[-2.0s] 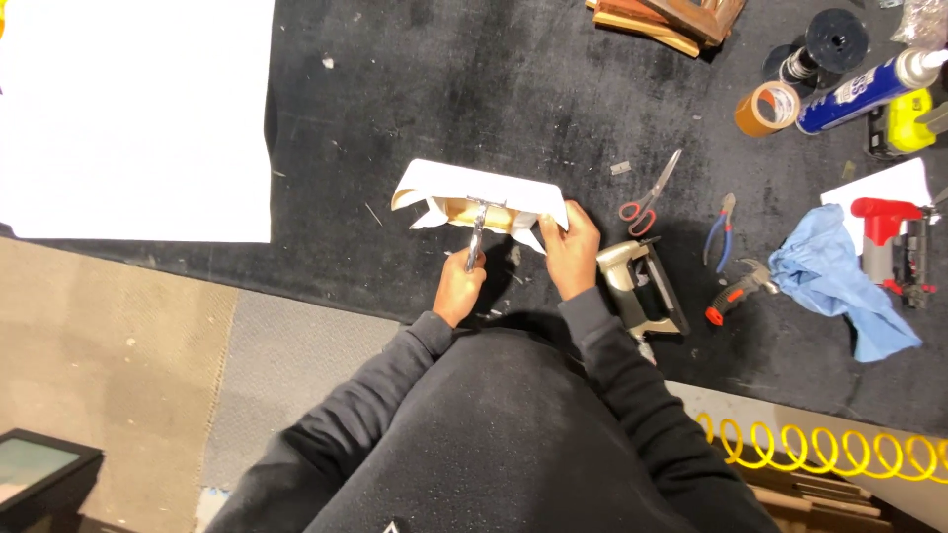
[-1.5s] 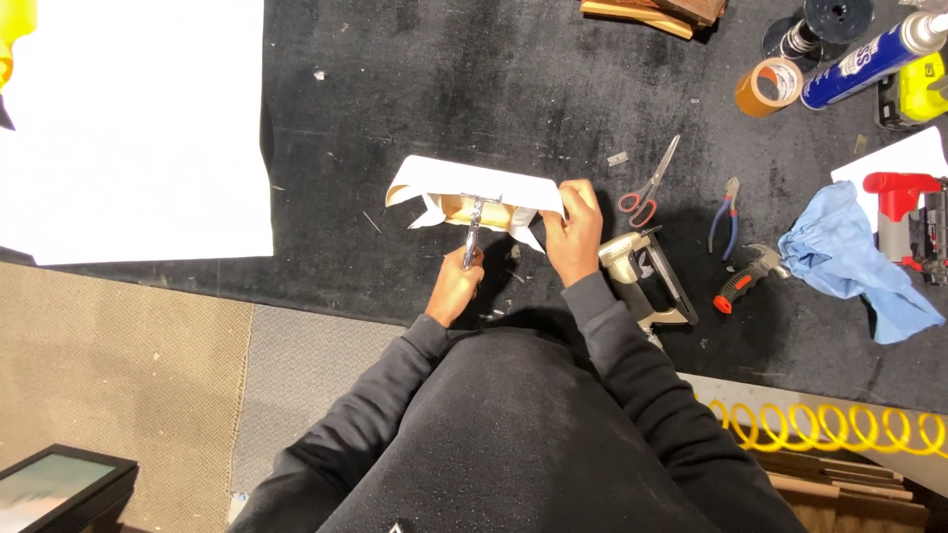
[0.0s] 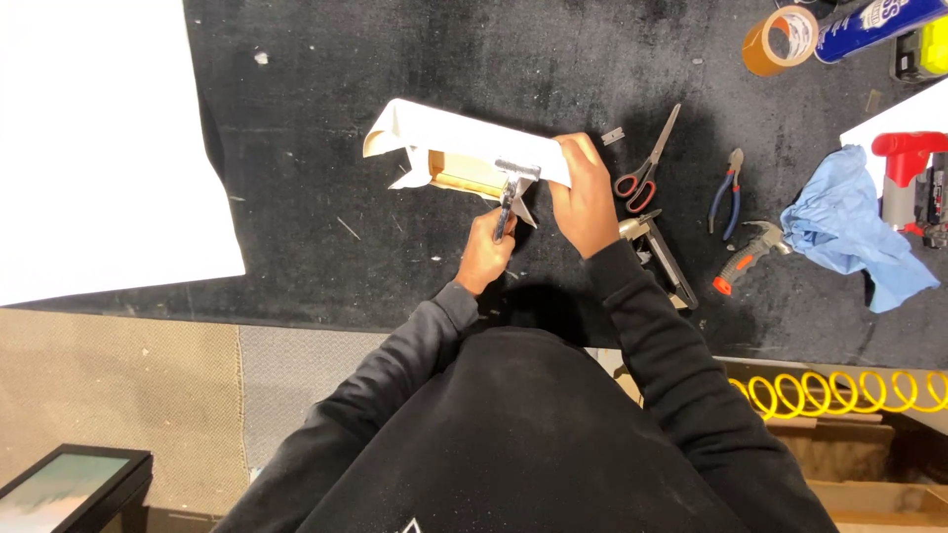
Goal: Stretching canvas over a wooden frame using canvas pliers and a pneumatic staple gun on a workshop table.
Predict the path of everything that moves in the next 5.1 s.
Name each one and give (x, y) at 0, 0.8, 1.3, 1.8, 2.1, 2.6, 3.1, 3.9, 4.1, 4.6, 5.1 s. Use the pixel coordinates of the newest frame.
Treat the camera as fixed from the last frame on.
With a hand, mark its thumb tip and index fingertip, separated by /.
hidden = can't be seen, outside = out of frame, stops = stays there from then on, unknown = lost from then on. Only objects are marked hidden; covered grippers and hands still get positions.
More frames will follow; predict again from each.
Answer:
canvas-wrapped wooden frame: (467, 151) (464, 155) (464, 159) (462, 154) (458, 158) (466, 160) (471, 176) (453, 185) (452, 183) (454, 176) (456, 169)
metal canvas pliers: (507, 200) (500, 211) (502, 208) (503, 212) (497, 184) (509, 208) (514, 218) (430, 214) (427, 217) (433, 208) (438, 203)
beige pneumatic staple gun: (656, 255) (656, 255) (638, 254) (538, 251) (519, 233) (547, 248) (648, 275) (657, 262) stops
yellow coiled air hose: (837, 392) (837, 392) (837, 392) (822, 396) (814, 400) (837, 423) (861, 428) stops
left hand: (505, 236)/(504, 236) (493, 252)/(497, 251) (495, 255)/(499, 253) (500, 253)/(506, 251) (509, 249)/(512, 254) (506, 249)/(512, 248) (516, 260)/(517, 257) (448, 272)/(441, 250) (448, 271)/(443, 253) (444, 246)/(446, 242) (445, 229)/(445, 228)
right hand: (558, 160)/(548, 158) (555, 192)/(562, 178) (615, 288)/(636, 245) (534, 303)/(546, 259) (509, 280)/(527, 247) (537, 289)/(564, 245) (619, 287)/(650, 258) (508, 181)/(492, 143) (509, 182)/(492, 141) (514, 171)/(495, 135) (503, 163)/(497, 132)

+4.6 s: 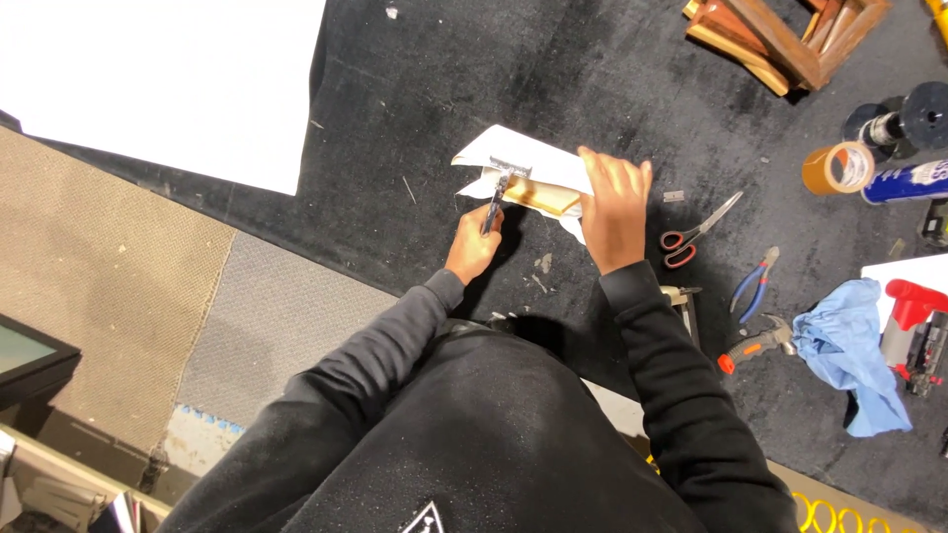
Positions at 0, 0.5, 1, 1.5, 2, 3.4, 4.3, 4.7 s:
canvas-wrapped wooden frame: (530, 173) (534, 168) (539, 181) (546, 174) (543, 181) (501, 241) (516, 241) (576, 225)
metal canvas pliers: (496, 197) (500, 199) (485, 215) (491, 195) (495, 201) (433, 294) (391, 314) (459, 221)
beige pneumatic staple gun: (683, 314) (683, 314) (683, 314) (667, 319) (550, 289) (674, 317) (667, 303) (667, 303)
yellow coiled air hose: (852, 518) (852, 518) (852, 518) (852, 518) (824, 450) (812, 526) stops
left hand: (492, 235)/(496, 232) (497, 221)/(499, 219) (481, 246)/(485, 247) (486, 237)/(489, 240) (489, 241)/(492, 245) (426, 335)/(429, 328) (379, 350)/(381, 332) (443, 259)/(441, 229)
right hand: (587, 187)/(585, 148) (584, 175)/(588, 146) (581, 221)/(633, 179) (637, 349)/(670, 315) (573, 334)/(559, 281) (651, 338)/(675, 309) (547, 273)/(546, 260) (616, 293)/(613, 279)

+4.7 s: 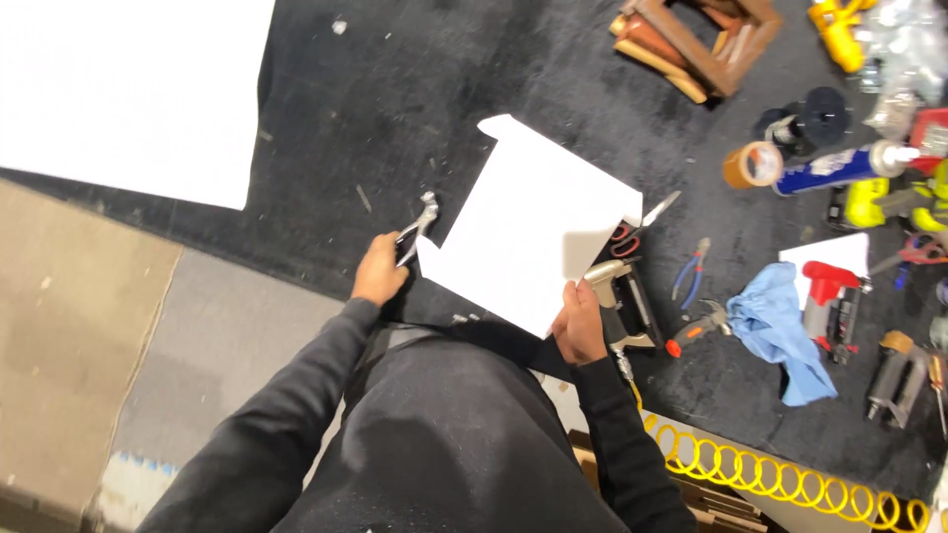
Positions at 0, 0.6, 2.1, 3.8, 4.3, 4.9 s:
canvas-wrapped wooden frame: (529, 227) (481, 258) (192, 153) (347, 190) (257, 88) (69, 52)
metal canvas pliers: (416, 230) hidden (474, 238) stops
large white canvas sheet: (130, 92) (130, 92) (130, 92) hidden outside outside
canvas-wrapped wooden frame: hidden hidden hidden outside outside (167, 10)
left hand: (401, 267)/(398, 237) (437, 247)/(456, 248) (133, 137)/(149, 167) unknown
right hand: (570, 289)/(566, 276) (536, 278)/(545, 254) (279, 170)/(279, 188) (330, 201)/(337, 212) (265, 114)/(285, 95) (187, 72)/(207, 106)

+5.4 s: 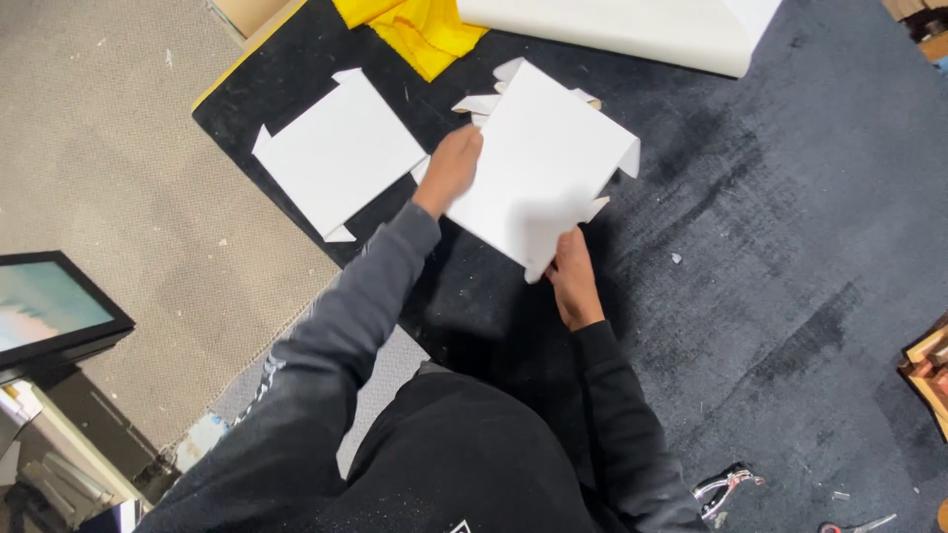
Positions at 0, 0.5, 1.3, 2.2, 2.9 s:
canvas-wrapped wooden frame: (536, 163) (538, 142) (604, 161) stops
canvas-wrapped wooden frame: (341, 154) (341, 154) (344, 153) (532, 158) (522, 145)
left hand: (483, 132)/(482, 128) (491, 109)/(482, 102) (301, 178)/(296, 185) (481, 214)/(491, 205) (508, 225)/(519, 202)
right hand: (564, 227)/(566, 210) (582, 298)/(566, 286) (607, 358)/(583, 347) (595, 393)/(573, 381) (587, 371)/(566, 363)

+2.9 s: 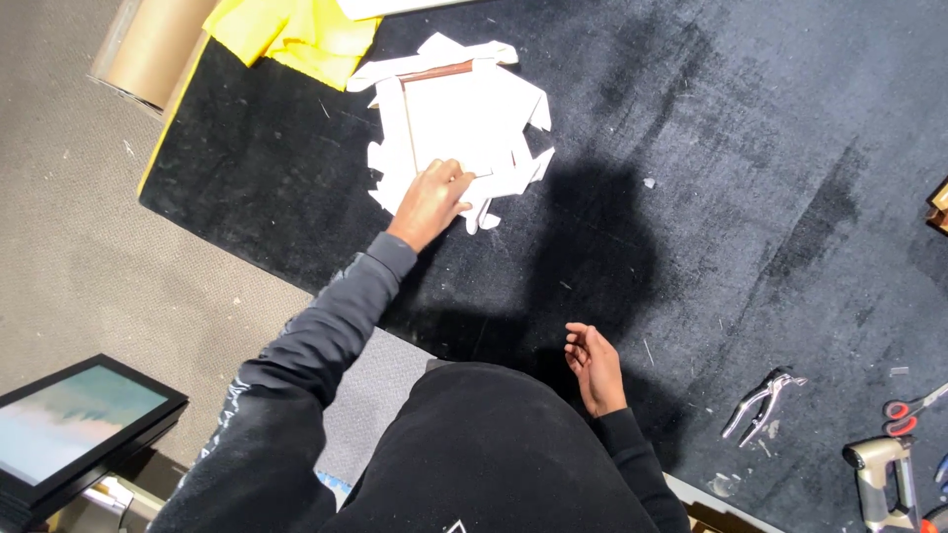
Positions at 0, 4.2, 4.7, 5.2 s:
large white canvas sheet: (393, 6) (393, 6) outside outside
canvas-wrapped wooden frame: (449, 126) (346, 184) stops
left hand: (468, 208)/(470, 182) outside outside outside
right hand: (590, 327)/(569, 324) (609, 291)/(635, 232) unknown

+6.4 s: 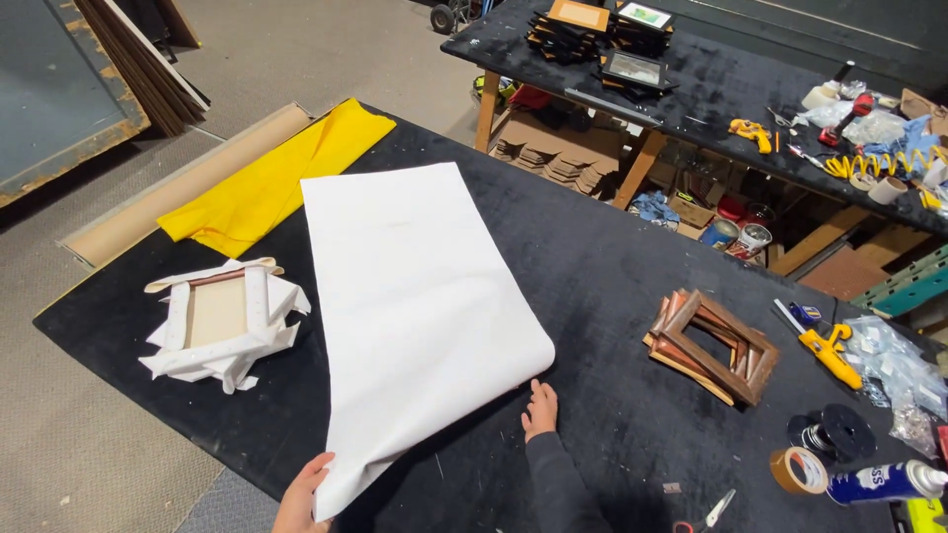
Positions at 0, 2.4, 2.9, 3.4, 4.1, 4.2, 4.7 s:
large white canvas sheet: (415, 311) (474, 319) (466, 311) (456, 336) stops
left hand: (325, 470)/(333, 455) (390, 252)/(389, 242) (381, 236)/(378, 226) (450, 479)/(464, 439) (433, 524)/(466, 493) (431, 515)/(468, 490) outside/(507, 506)

